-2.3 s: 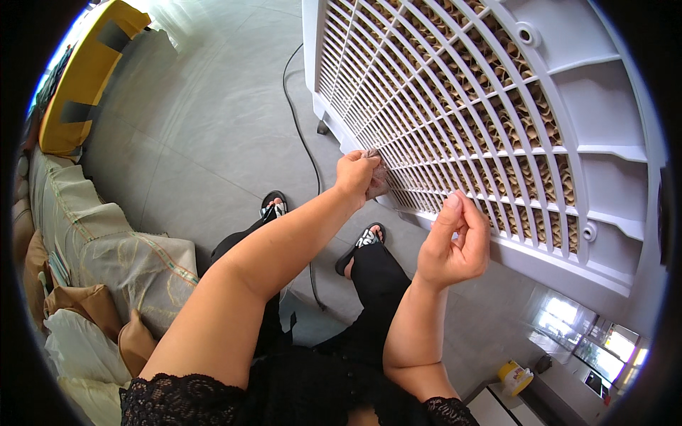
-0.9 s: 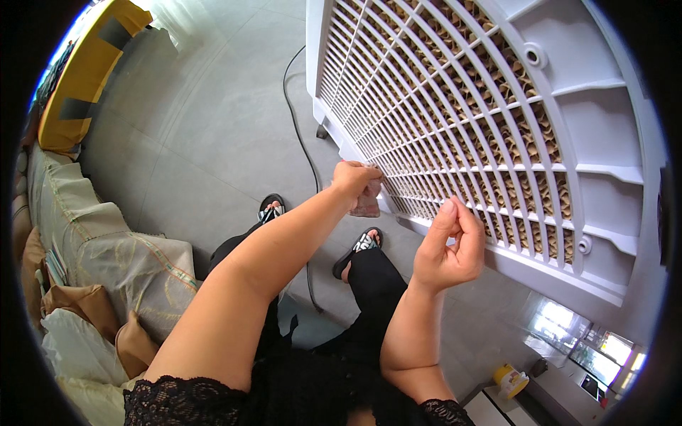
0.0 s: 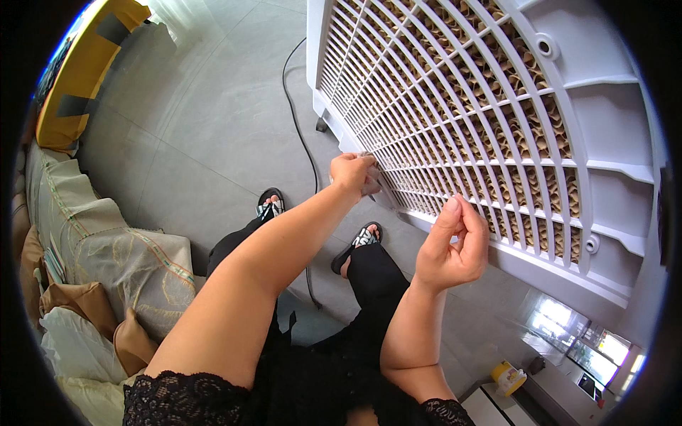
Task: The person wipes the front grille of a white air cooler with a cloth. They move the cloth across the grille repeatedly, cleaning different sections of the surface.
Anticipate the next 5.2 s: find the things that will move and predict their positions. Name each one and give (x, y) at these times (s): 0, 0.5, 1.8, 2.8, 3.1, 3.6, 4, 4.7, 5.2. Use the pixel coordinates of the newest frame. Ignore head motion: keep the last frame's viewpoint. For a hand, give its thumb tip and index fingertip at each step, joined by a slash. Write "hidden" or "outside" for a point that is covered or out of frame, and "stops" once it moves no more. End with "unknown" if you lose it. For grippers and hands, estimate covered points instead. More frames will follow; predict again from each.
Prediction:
small pinkish-gray cloth: (371, 179) (369, 182) (374, 202) (448, 231) (510, 256) (414, 221) (484, 278) (412, 275) (445, 283)
left hand: (374, 161)/(374, 162) (373, 163)/(372, 164) (382, 182)/(383, 185) (463, 185)/(460, 185) (547, 192)/(534, 195) (544, 209)/(559, 198) (547, 198)/(567, 189) (563, 200)/(591, 210) (500, 232)/(493, 215)
right hand: (454, 200)/(459, 196) (454, 199)/(461, 196) (453, 198)/(459, 194) (507, 260)/(512, 258) (527, 277)/(531, 276) (532, 286)/(536, 288) (527, 281)/(532, 285) (526, 288)/(530, 288) (506, 256)/(515, 237)

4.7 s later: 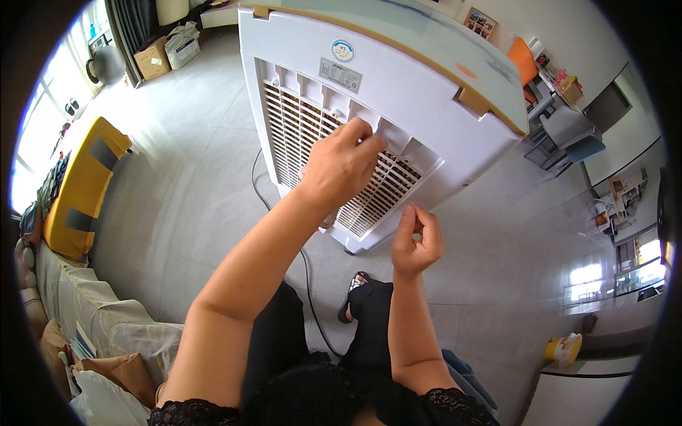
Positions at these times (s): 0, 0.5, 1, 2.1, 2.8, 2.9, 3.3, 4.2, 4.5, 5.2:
small pinkish-gray cloth: (326, 213) (360, 227) (346, 239) (331, 232) (355, 248) (352, 240) (377, 181) (369, 182) (368, 181) (368, 193)
left hand: (372, 155)/(385, 147) (370, 189)/(362, 184) (351, 201)/(349, 201) (333, 198)/(326, 197) (359, 222)/(356, 215) (359, 208)/(355, 200) (390, 169)/(386, 163) (378, 168)/(372, 166) (376, 166)/(370, 164) (381, 178)/(374, 175)
right hand: (407, 206)/(409, 205) (383, 198)/(388, 190) (378, 196)/(376, 193) (334, 234)/(339, 227) (370, 214)/(370, 206) (379, 211)/(384, 200) (409, 213)/(417, 202) stops

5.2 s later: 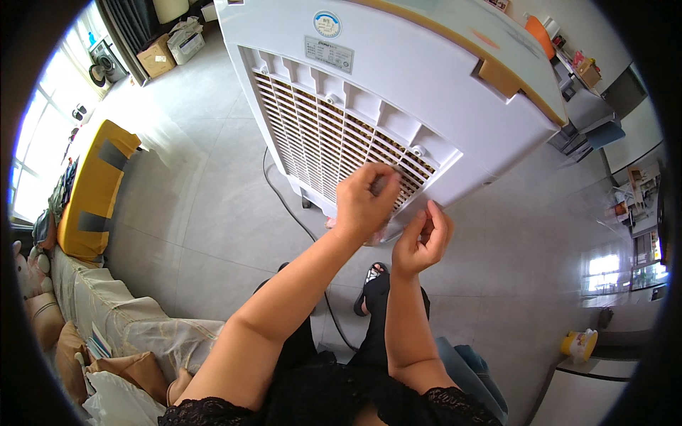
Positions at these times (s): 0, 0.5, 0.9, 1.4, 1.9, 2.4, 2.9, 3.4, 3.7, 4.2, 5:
small pinkish-gray cloth: (377, 189) (359, 177) (371, 192) (360, 215) (367, 214) (372, 196) (356, 187) (369, 221) (368, 220) (368, 204) (358, 222)
left hand: (392, 171)/(384, 168) (377, 164)/(372, 166) (380, 176)/(373, 175) (358, 172)/(356, 172) (371, 170)/(367, 170) (378, 181)/(373, 181) (368, 179)/(365, 180) (369, 183)/(366, 183) (369, 181)/(366, 183) (373, 189)/(370, 191) (357, 186)/(355, 189)
right hand: (423, 213)/(431, 203) (404, 212)/(406, 204) stops

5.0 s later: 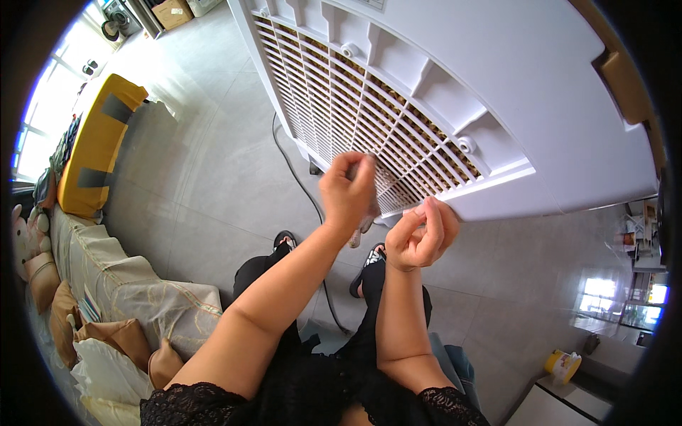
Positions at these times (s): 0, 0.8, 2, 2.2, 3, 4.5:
small pinkish-gray cloth: (367, 209) (357, 217) (280, 196) (332, 200) (383, 190) (388, 189)
left hand: (371, 165)/(369, 168) (354, 180)/(360, 181) (259, 155)/(263, 152) (346, 168)/(347, 164) (401, 180)/(395, 176) (402, 181)/(397, 176)
right hand: (426, 210)/(428, 198) (390, 198)/(403, 179) (355, 228)/(368, 225) (360, 222)/(375, 218) (370, 223)/(376, 210) (364, 220)/(370, 217)

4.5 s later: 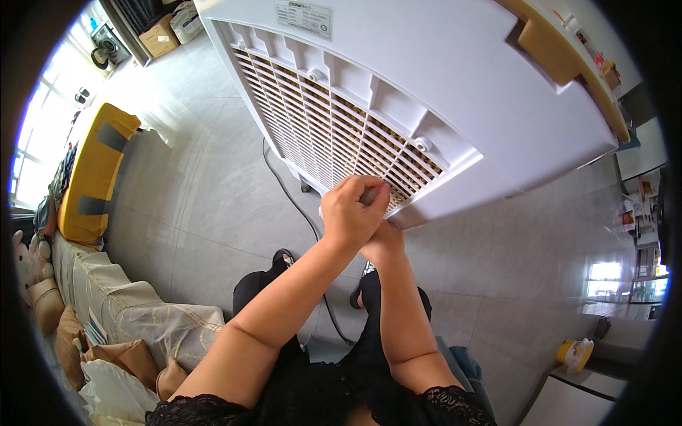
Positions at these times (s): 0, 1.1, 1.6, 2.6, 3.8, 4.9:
small pinkish-gray cloth: (369, 197) (355, 196) (375, 186) (400, 190) (407, 196) (336, 211)
left hand: (381, 188)/(376, 184) (372, 184)/(365, 185) (393, 167)/(388, 167) (422, 176)/(422, 167) (423, 182)/(429, 171) (422, 170)/(418, 160)
right hand: (354, 230)/(359, 226) (351, 232)/(363, 225) (345, 226)/(361, 217) (365, 220)/(371, 216) (426, 209)/(429, 199) (420, 215)/(422, 207)

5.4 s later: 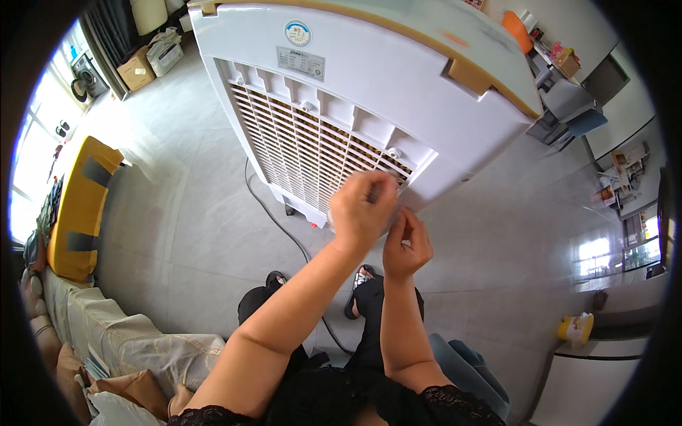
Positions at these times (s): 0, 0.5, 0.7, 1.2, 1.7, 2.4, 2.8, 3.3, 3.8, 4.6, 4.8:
small pinkish-gray cloth: (376, 194) (360, 203) (370, 200) (351, 200) (349, 211) (348, 191) (328, 186) (320, 187) (314, 180) (310, 171) (304, 181)
left hand: (390, 182)/(384, 180) (374, 184)/(369, 183) (380, 184)/(374, 185) (366, 188)/(362, 187) (351, 179)/(345, 181) (351, 175)/(347, 178) (333, 166)/(329, 166) (329, 166)/(325, 166) (320, 165)/(317, 166) (317, 158)/(313, 157) (313, 162)/(309, 162)
right hand: (402, 214)/(403, 208) (398, 215)/(400, 211) (396, 212)/(398, 209) (396, 213)/(399, 207) (392, 214)/(395, 208) (385, 213)/(387, 209) (384, 212)/(386, 206) (376, 213)/(378, 207) (363, 211)/(363, 205) (353, 212)/(352, 206) (353, 212)/(351, 206)

